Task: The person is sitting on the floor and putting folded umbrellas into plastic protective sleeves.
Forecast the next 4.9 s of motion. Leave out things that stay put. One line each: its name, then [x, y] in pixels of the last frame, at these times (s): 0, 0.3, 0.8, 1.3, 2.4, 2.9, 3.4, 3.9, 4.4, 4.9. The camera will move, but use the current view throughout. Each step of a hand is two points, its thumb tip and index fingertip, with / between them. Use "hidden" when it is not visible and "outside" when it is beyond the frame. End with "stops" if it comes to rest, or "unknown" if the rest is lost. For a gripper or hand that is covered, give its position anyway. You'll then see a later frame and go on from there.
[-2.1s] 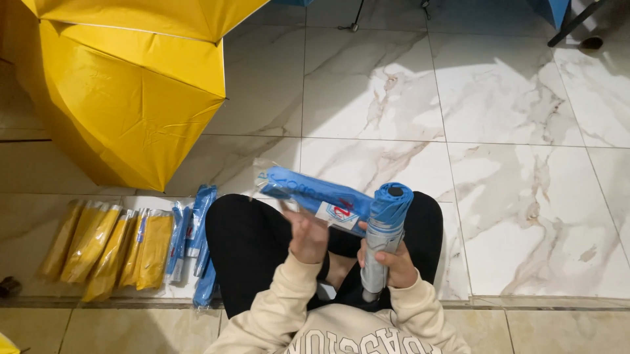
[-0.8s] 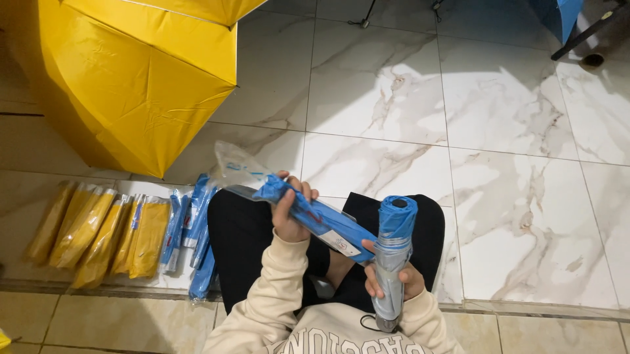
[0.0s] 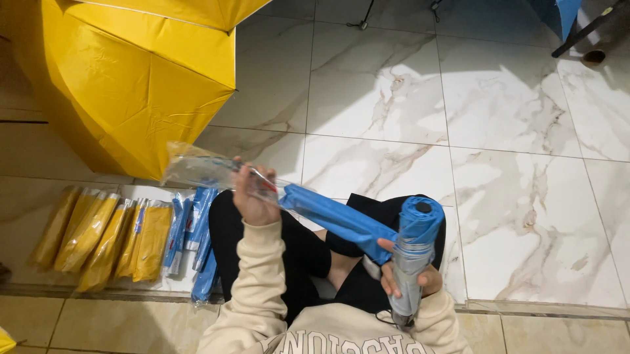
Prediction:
folded blue and silver umbrella: [411, 258] [457, 247] [390, 235] [379, 242] [379, 248] [377, 234] [377, 231] [363, 236] [364, 240] [367, 243]
blue fabric umbrella sleeve: [340, 220] [369, 195] [315, 183] [310, 183] [296, 175] [270, 163] [286, 163] [280, 158] [287, 164] [281, 167]
clear plastic wrapper: [224, 175] [200, 180] [294, 193] [294, 195] [278, 189] [256, 184] [268, 185] [272, 184] [270, 188] [265, 189]
left hand: [245, 168]/[239, 160] [217, 169]/[196, 157] [307, 208]/[308, 166] [323, 216]/[318, 177] [301, 190]/[291, 168] [280, 176]/[268, 157] [302, 180]/[276, 157] [291, 176]/[284, 168] stops
right hand: [419, 281]/[379, 241] [468, 278]/[418, 226] [414, 233]/[363, 208] [393, 246]/[360, 228] [373, 271]/[356, 247] [363, 250]/[380, 209] [355, 249]/[375, 207] [347, 257]/[359, 214] [355, 261]/[362, 220] [355, 260]/[359, 218]

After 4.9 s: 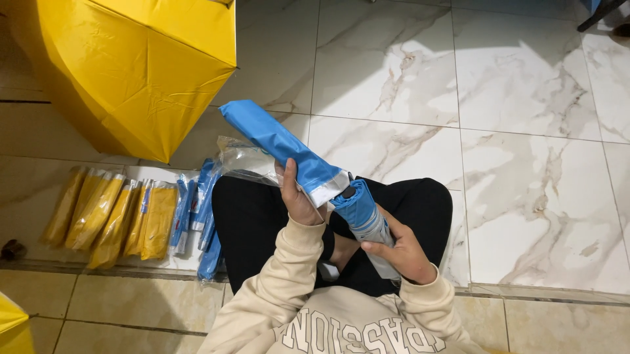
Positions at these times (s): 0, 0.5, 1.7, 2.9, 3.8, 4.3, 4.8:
blue fabric umbrella sleeve: [283, 149] [281, 149] [294, 142] [330, 129] [336, 127] [353, 186] [349, 172]
clear plastic wrapper: [268, 172] [266, 174] [267, 167] [313, 172] [311, 165] [283, 195] [344, 188]
left hand: [291, 158]/[286, 149] [294, 167]/[283, 152] [304, 158]/[305, 154] [355, 198]/[354, 191] [319, 173]/[345, 173] [289, 189]/[288, 170] [331, 193]/[337, 182]
right hand: [359, 245]/[364, 202] [365, 246]/[363, 210] [350, 240]/[363, 200] [349, 246]/[365, 195] [356, 236]/[367, 194] [355, 238]/[362, 202] [350, 232]/[359, 200]

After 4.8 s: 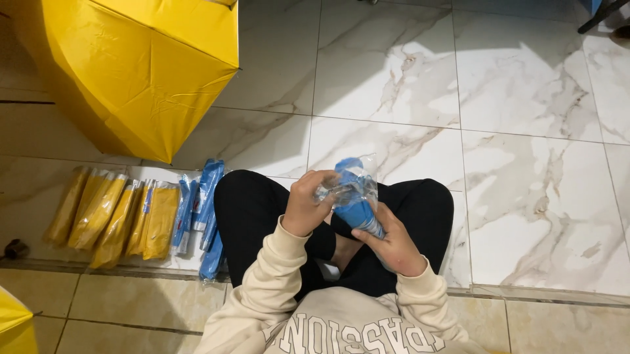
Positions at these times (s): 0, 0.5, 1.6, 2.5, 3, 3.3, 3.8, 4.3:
blue fabric umbrella sleeve: [350, 171] [358, 185] [329, 175] [310, 169] [324, 149] [332, 148] [338, 148] [334, 155]
clear plastic wrapper: [345, 187] [338, 200] [329, 196] [368, 218] [376, 208] [374, 225] [355, 232] [352, 231]
left hand: [333, 192]/[338, 181] [334, 195]/[337, 193] [342, 198]/[341, 194] [354, 207]/[352, 203] [353, 208]/[359, 200] [355, 205]/[357, 203] [347, 209]/[340, 207] [346, 207]/[341, 206]
right hand: [351, 231]/[360, 200] [354, 223]/[363, 187] [348, 220]/[364, 189] [348, 215]/[360, 201] [361, 224]/[363, 203] [353, 219]/[364, 192] [343, 224]/[358, 191] [344, 225]/[359, 194]

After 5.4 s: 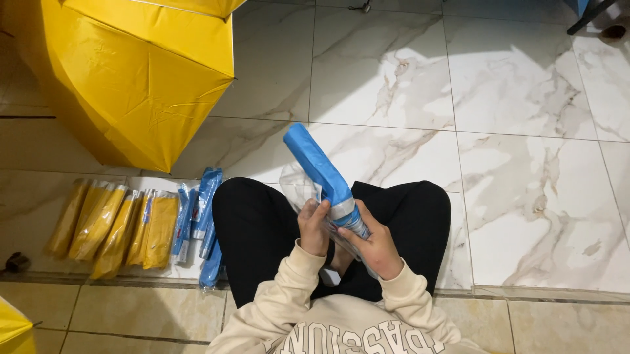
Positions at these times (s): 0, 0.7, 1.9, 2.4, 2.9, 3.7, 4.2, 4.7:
blue fabric umbrella sleeve: [320, 169] [328, 175] [330, 168] [334, 161] [339, 158] [321, 161] [324, 162] [300, 162]
clear plastic wrapper: [307, 199] [314, 202] [315, 202] [328, 210] [346, 217] [309, 199] [315, 196] [300, 196]
left hand: [332, 198]/[320, 208] [329, 198]/[336, 188] [342, 199]/[341, 196] [350, 212]/[336, 199] [342, 211]/[336, 202] [350, 198]/[331, 202] [352, 204]/[347, 194] [335, 189]/[327, 186]
right hand: [331, 230]/[347, 196] [329, 234]/[345, 199] [332, 227]/[349, 192] [341, 229]/[356, 196] [346, 229]/[363, 196] [337, 226]/[357, 195] [341, 231]/[357, 213] [338, 236]/[357, 214]

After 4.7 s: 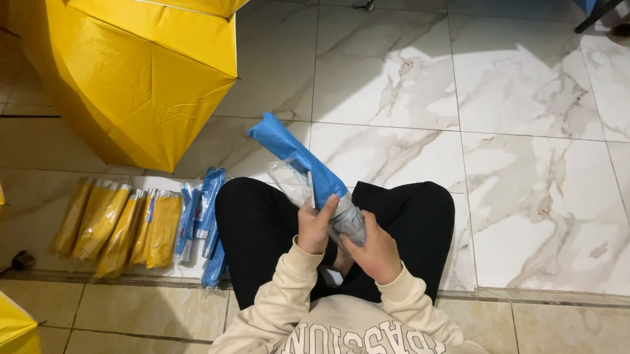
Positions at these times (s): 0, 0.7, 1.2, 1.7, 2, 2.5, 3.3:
folded blue and silver umbrella: [352, 228] [351, 241] [348, 232] [351, 247] [346, 228] [341, 238] [332, 223]
blue fabric umbrella sleeve: [303, 162] [314, 155] [298, 152] [320, 155] [297, 152] [303, 149] [265, 145]
clear plastic wrapper: [303, 197] [303, 193] [298, 192] [305, 191] [295, 192] [292, 194] [276, 199]
left hand: [338, 190]/[331, 187] [343, 197]/[347, 191] [338, 193]/[338, 183] [346, 200]/[351, 201] [344, 195]/[340, 187] [335, 197]/[340, 195] [312, 188]/[324, 191]
right hand: [341, 238]/[360, 215] [337, 245]/[345, 231] [335, 242]/[350, 227] [340, 241]/[341, 249] [336, 240]/[347, 236] [340, 239]/[337, 249] [337, 243]/[342, 240]

